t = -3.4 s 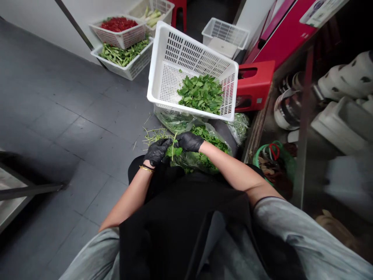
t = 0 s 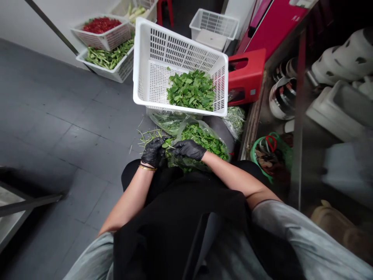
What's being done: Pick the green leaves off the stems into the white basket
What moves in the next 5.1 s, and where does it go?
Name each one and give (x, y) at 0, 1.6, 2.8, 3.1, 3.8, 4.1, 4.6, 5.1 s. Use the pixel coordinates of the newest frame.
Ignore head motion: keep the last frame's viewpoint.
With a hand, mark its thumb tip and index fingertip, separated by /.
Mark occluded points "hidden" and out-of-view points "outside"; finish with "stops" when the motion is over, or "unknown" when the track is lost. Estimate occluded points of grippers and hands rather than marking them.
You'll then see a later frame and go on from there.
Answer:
long leafy green sprig: hidden hidden (184, 153) (187, 158) (181, 159) (173, 155) stops
left hand: (168, 142)/(166, 139) (137, 134)/(132, 128) (189, 149)/(185, 148) (189, 156)/(188, 156) (182, 155)/(177, 163) (172, 150)/(169, 157) (171, 154)/(167, 162) (172, 150)/(168, 158)

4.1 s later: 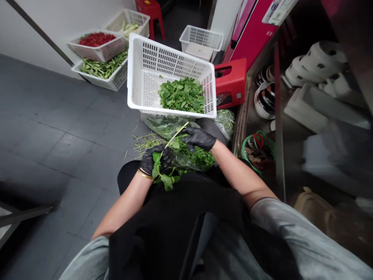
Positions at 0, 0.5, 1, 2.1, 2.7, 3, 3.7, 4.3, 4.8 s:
long leafy green sprig: (165, 152) (165, 152) (165, 152) (160, 147) (170, 147) (173, 144) (177, 142) (149, 151) hidden
left hand: (164, 147)/(161, 153) (163, 150)/(159, 157) (164, 147)/(161, 154) (162, 141)/(161, 139) (175, 157)/(176, 159) (172, 157)/(174, 161) (177, 160)/(175, 153) (137, 134)/(144, 135) (122, 129)/(128, 126)
right hand: (182, 140)/(181, 137) (191, 132)/(190, 129) (210, 125)/(212, 130) (183, 111)/(183, 108) (187, 117)/(191, 125) unknown

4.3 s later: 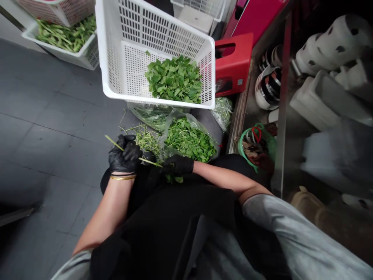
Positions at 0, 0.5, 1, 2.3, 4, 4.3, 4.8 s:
leafy green sprig: hidden hidden hidden (160, 153) (165, 152) (157, 166) hidden
left hand: (118, 135)/(127, 138) (98, 126)/(106, 123) (119, 122)/(124, 121) (158, 150)/(156, 147) (160, 150)/(159, 149) (155, 163)/(158, 169) (130, 148)/(130, 149)

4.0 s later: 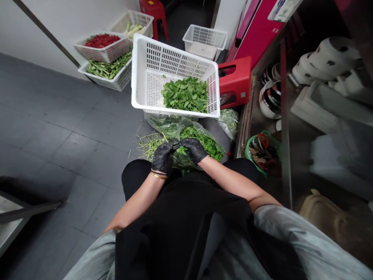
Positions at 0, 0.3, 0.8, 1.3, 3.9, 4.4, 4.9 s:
leafy green sprig: (176, 146) (169, 154) hidden hidden hidden hidden hidden
left hand: (172, 143)/(172, 143) (168, 150)/(170, 157) (149, 143)/(148, 145) (154, 135)/(155, 133) unknown
right hand: (182, 141)/(184, 145) (184, 133)/(185, 134) (180, 98)/(181, 103) (186, 143)/(186, 139) (167, 142)/(170, 143) (188, 94)/(190, 90) (191, 141)/(188, 134)

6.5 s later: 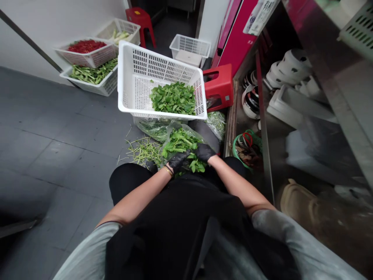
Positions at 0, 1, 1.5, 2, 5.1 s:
bunch of leafy green stems: (189, 152) (174, 160) (167, 152) (167, 153) (156, 156)
left hand: (190, 151)/(191, 153) (178, 164)/(176, 166) (176, 147)/(173, 154) unknown
right hand: (193, 151)/(193, 150) (207, 124)/(206, 118) (174, 160)/(173, 154) (176, 147)/(182, 147) (175, 151)/(177, 151)

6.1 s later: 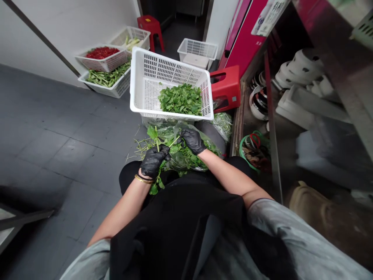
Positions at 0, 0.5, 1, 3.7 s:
left hand: (169, 151)/(166, 155) (161, 150)/(163, 150) (167, 143)/(166, 144) (166, 150)/(168, 153)
right hand: (183, 128)/(182, 135) (170, 153)/(167, 151) (171, 161)/(174, 165) unknown

